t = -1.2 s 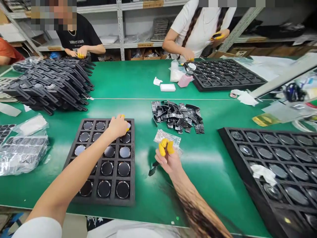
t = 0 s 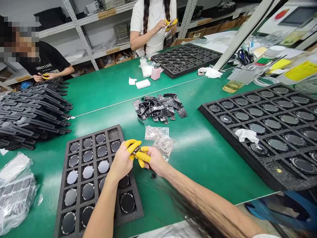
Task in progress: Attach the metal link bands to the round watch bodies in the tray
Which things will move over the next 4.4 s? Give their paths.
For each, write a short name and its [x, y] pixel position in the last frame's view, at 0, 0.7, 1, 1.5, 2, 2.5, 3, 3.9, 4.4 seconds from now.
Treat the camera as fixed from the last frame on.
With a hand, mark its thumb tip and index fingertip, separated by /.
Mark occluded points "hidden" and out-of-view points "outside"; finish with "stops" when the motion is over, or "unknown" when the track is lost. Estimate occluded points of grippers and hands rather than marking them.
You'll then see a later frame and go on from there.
round black watch body: [134, 151] [134, 153] [125, 149] [141, 154] [124, 146] [125, 147] [135, 151] [138, 153] [136, 154]
black metal link band: [150, 169] [150, 171] [149, 164] [154, 153] [131, 151] [132, 159] [140, 144] [143, 146] [139, 165]
left hand: [131, 152]/[142, 142] [138, 153]/[143, 145] [130, 147]/[127, 143] [146, 152]/[140, 147] [133, 143]/[129, 140] [136, 146]/[133, 141] [141, 151]/[139, 140] [139, 152]/[141, 142] [149, 156]/[147, 149]
right hand: [136, 155]/[138, 158] [138, 150]/[140, 155] [136, 154]/[136, 154] [146, 140]/[146, 142] [156, 146]/[155, 144] [157, 141]/[156, 143] [153, 141]/[157, 143] [149, 150]/[152, 150] [143, 149]/[143, 142]

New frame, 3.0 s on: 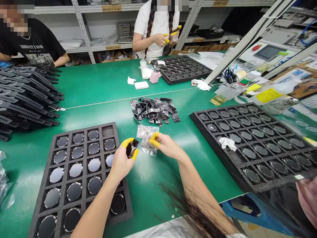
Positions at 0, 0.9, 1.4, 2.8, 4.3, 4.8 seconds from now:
round black watch body: [130, 149] [133, 152] [132, 152] [128, 149] [131, 149] [114, 142]
black metal link band: [135, 143] [138, 146] [133, 164] [135, 153] [134, 163] [128, 142]
left hand: [135, 151]/[134, 140] [133, 151]/[136, 141] [144, 156]/[142, 149] [125, 151]/[136, 141] [131, 147]/[136, 143] [113, 142]/[117, 137]
right hand: [148, 142]/[152, 143] [145, 150]/[147, 150] [139, 148]/[139, 142] [135, 150]/[136, 155] [140, 144]/[136, 150] [126, 146]/[120, 140]

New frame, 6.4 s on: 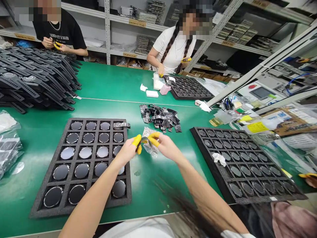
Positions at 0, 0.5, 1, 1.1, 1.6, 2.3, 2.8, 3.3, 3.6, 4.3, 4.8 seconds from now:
round black watch body: [105, 126] [105, 126] [105, 126] [105, 126] [105, 126] [105, 126] [105, 126] [105, 125] [118, 124] [141, 146] [141, 147]
black metal link band: [144, 139] [136, 147] [139, 146] [136, 151] [142, 154] [139, 155] [150, 157] [156, 152] [152, 155] [149, 155] [146, 159]
left hand: [144, 136]/[145, 146] [147, 149]/[145, 138] [150, 145]/[147, 143] [147, 140]/[143, 141] [151, 141]/[148, 142] [150, 143]/[148, 146] [128, 140]/[131, 135] [104, 126]/[104, 126] [123, 125]/[121, 123] [134, 147]/[149, 138] [145, 147]/[150, 142]

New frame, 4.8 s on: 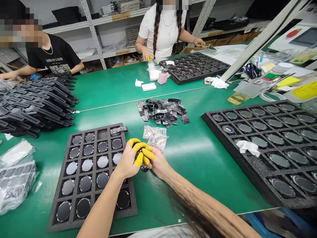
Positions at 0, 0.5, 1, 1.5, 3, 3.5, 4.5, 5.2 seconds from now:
round black watch body: [137, 153] [128, 149] [140, 154] [124, 145] [138, 152] stops
black metal link band: [144, 165] [145, 168] [150, 151] [131, 155] [143, 147] [142, 161] [143, 155] [143, 157]
left hand: [141, 152]/[147, 146] [133, 146]/[130, 144] [148, 154]/[141, 148] [132, 141]/[132, 140] [145, 154]/[143, 143] [150, 157]/[147, 147] [133, 156]/[145, 143] [132, 154]/[144, 142]
right hand: [142, 149]/[144, 155] [138, 159]/[137, 156] [149, 141]/[148, 144] [154, 150]/[155, 156] [147, 147]/[145, 148] [147, 152]/[143, 144] [142, 155]/[141, 160] [141, 152]/[143, 158]

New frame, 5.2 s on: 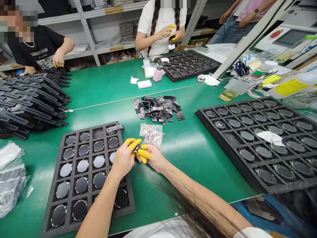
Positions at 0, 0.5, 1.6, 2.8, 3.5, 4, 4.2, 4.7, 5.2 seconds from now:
round black watch body: [135, 149] [135, 149] [123, 147] [96, 129] [100, 127] [99, 135] stops
black metal link band: [141, 155] [141, 153] [137, 148] [106, 128] [109, 127] [104, 133] stops
black metal link band: hidden hidden hidden hidden hidden [177, 115] [178, 115] [171, 136] [147, 146]
left hand: [129, 152]/[141, 140] [136, 150]/[141, 141] [132, 146]/[132, 143] [98, 127]/[94, 123] [105, 127]/[104, 123] [117, 131]/[120, 127] [120, 133]/[125, 129] [145, 148]/[145, 136] unknown
right hand: [139, 151]/[140, 156] [139, 146]/[140, 152] [134, 152]/[134, 153] [172, 122]/[179, 116] [178, 119]/[179, 117] [178, 117]/[181, 116] [181, 118]/[181, 118] [180, 122]/[181, 129] [154, 144]/[154, 140]

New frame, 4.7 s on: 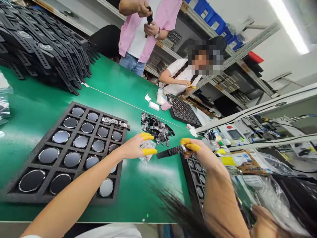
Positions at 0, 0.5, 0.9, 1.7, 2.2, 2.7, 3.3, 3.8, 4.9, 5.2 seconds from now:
black metal link band: [171, 152] [152, 150] [135, 149] [136, 154] [135, 154] [135, 150] [136, 150] [140, 151] [144, 152] [143, 161]
right hand: [184, 145]/[182, 150] [147, 153]/[147, 150] [148, 155]/[148, 155] [148, 155]/[147, 149] [146, 156]/[145, 157] [149, 154]/[146, 152] [152, 149]/[149, 150] [155, 147]/[150, 144] [151, 151]/[149, 146] [155, 155]/[151, 155]

